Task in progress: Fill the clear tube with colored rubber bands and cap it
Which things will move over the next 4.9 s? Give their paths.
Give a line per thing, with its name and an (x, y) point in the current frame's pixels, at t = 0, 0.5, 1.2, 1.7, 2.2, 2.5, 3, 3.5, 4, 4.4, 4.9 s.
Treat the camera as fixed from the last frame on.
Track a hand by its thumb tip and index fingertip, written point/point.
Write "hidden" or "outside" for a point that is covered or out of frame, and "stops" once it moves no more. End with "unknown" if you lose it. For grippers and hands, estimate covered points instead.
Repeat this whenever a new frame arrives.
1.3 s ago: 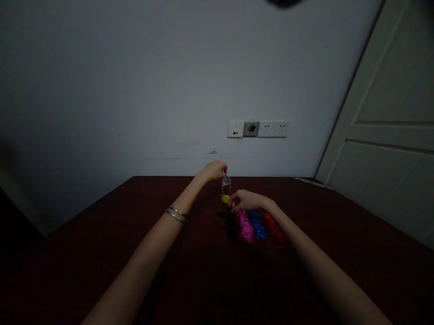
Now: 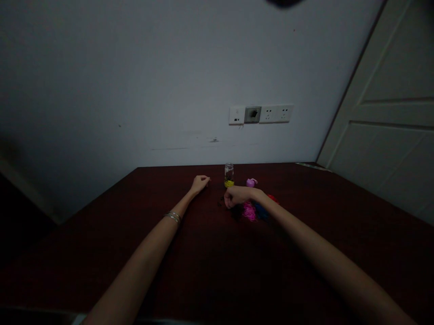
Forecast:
bunch of black rubber bands: (227, 206) (225, 200) (225, 187) (230, 160) (228, 161) (228, 162) (229, 163) (228, 162) (228, 162) (228, 161) (229, 165)
right hand: (232, 207)/(229, 209) (229, 199)/(225, 200) (227, 186)/(226, 186) (230, 158)/(228, 158) (228, 159)/(226, 160) (228, 160)/(226, 160) (228, 161)/(227, 162) (227, 161)/(225, 161) (227, 159)/(226, 160) (227, 157)/(226, 158) (229, 161)/(228, 162)

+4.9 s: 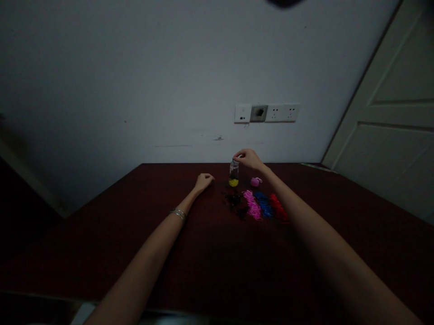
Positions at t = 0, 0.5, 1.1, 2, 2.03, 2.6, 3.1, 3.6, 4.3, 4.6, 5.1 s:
bunch of black rubber bands: hidden hidden hidden (233, 199) (233, 199) (233, 199) (229, 183) (231, 159) (232, 159) (234, 160) (233, 163)
left hand: (212, 178)/(214, 181) (212, 179)/(215, 181) (216, 182)/(217, 184) (231, 204)/(232, 200) (231, 204)/(232, 200) (229, 201)/(230, 200) (225, 185)/(228, 185) (228, 161)/(229, 162) (228, 159)/(230, 160) (230, 160)/(233, 159) (230, 163)/(234, 163)
right hand: (235, 159)/(234, 160) (236, 160)/(235, 162) (244, 190)/(238, 186) (239, 200)/(233, 200) stops

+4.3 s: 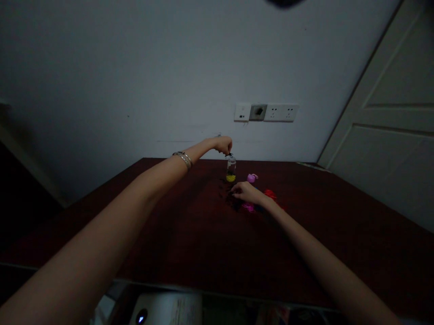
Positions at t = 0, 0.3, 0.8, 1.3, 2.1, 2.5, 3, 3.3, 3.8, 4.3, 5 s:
left hand: (226, 154)/(228, 156) (228, 155)/(231, 155) (228, 158)/(232, 158) (229, 158)/(233, 159) (206, 176)/(207, 176) (196, 193)/(199, 191) (199, 192)/(200, 192) (212, 183)/(214, 184) (218, 180)/(223, 178) (220, 185)/(223, 186) (215, 180)/(218, 181)
right hand: (234, 195)/(231, 193) (235, 195)/(231, 193) (234, 195)/(230, 194) (234, 195)/(230, 193) (242, 183)/(237, 182) (241, 181)/(235, 182) (238, 184)/(234, 185) (237, 185)/(231, 185) (241, 184)/(236, 184) (237, 190)/(230, 190) (231, 197)/(225, 193)

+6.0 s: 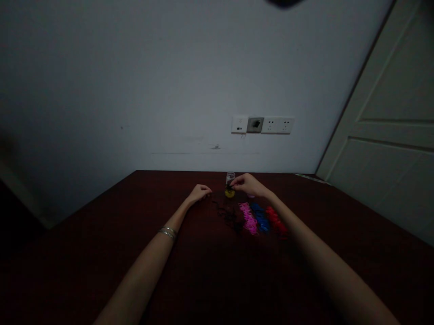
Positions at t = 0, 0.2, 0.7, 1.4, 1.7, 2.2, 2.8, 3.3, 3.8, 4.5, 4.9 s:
bunch of black rubber bands: (230, 187) (231, 171) (231, 172) (230, 174) hidden hidden hidden hidden hidden hidden hidden
left hand: (210, 192)/(212, 193) (211, 192)/(212, 194) (210, 192)/(212, 194) (210, 192)/(212, 194) (211, 192)/(212, 194) (230, 209)/(232, 209) (242, 225)/(242, 223) (229, 225)/(232, 225) (214, 207)/(220, 203) (218, 200)/(221, 200) (209, 193)/(212, 191)
right hand: (234, 188)/(230, 187) (235, 173)/(232, 173) (235, 170)/(231, 170) (234, 169)/(227, 170) (233, 170)/(228, 170) (246, 192)/(239, 194) (249, 194)/(243, 196) (243, 201)/(236, 201) (236, 224)/(228, 212) (235, 221)/(230, 220) (233, 222)/(229, 220)

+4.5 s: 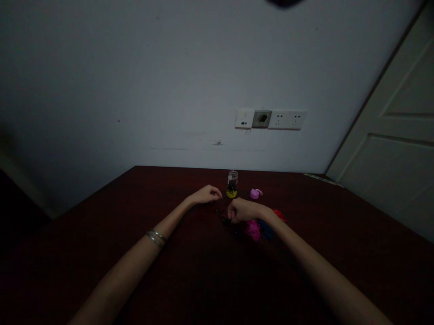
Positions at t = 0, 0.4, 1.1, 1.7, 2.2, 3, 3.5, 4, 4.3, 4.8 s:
bunch of black rubber bands: (231, 219) (229, 219) (233, 203) (236, 168) (234, 173) hidden hidden hidden hidden hidden
left hand: (218, 199)/(222, 200) (209, 191)/(213, 190) (207, 192)/(212, 190) stops
right hand: (236, 223)/(230, 221) (234, 223)/(230, 221) (237, 204)/(233, 203) (239, 169)/(236, 169) (235, 173)/(235, 172) (235, 170)/(234, 170) (253, 190)/(247, 192) (253, 214)/(244, 213) (251, 213)/(248, 214) (253, 211)/(250, 212)

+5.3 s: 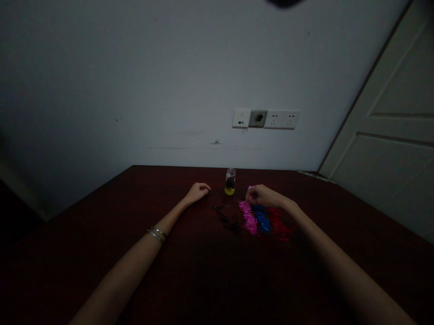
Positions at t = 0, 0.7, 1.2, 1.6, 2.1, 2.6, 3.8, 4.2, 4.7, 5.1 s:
bunch of black rubber bands: hidden (227, 219) (226, 219) (223, 216) (221, 219) (222, 208) (232, 169) (231, 170) (231, 172) hidden
left hand: (206, 191)/(211, 191) (218, 207)/(225, 205) (217, 211)/(226, 213) (212, 206)/(219, 207) (209, 195)/(212, 196) stops
right hand: (253, 202)/(248, 203) (241, 231)/(230, 218) (237, 225)/(230, 224) (232, 217)/(223, 211) (228, 222)/(223, 220) (226, 210)/(224, 209) (235, 169)/(232, 169) (233, 171)/(230, 169) (233, 169)/(231, 168) (235, 171)/(233, 173)

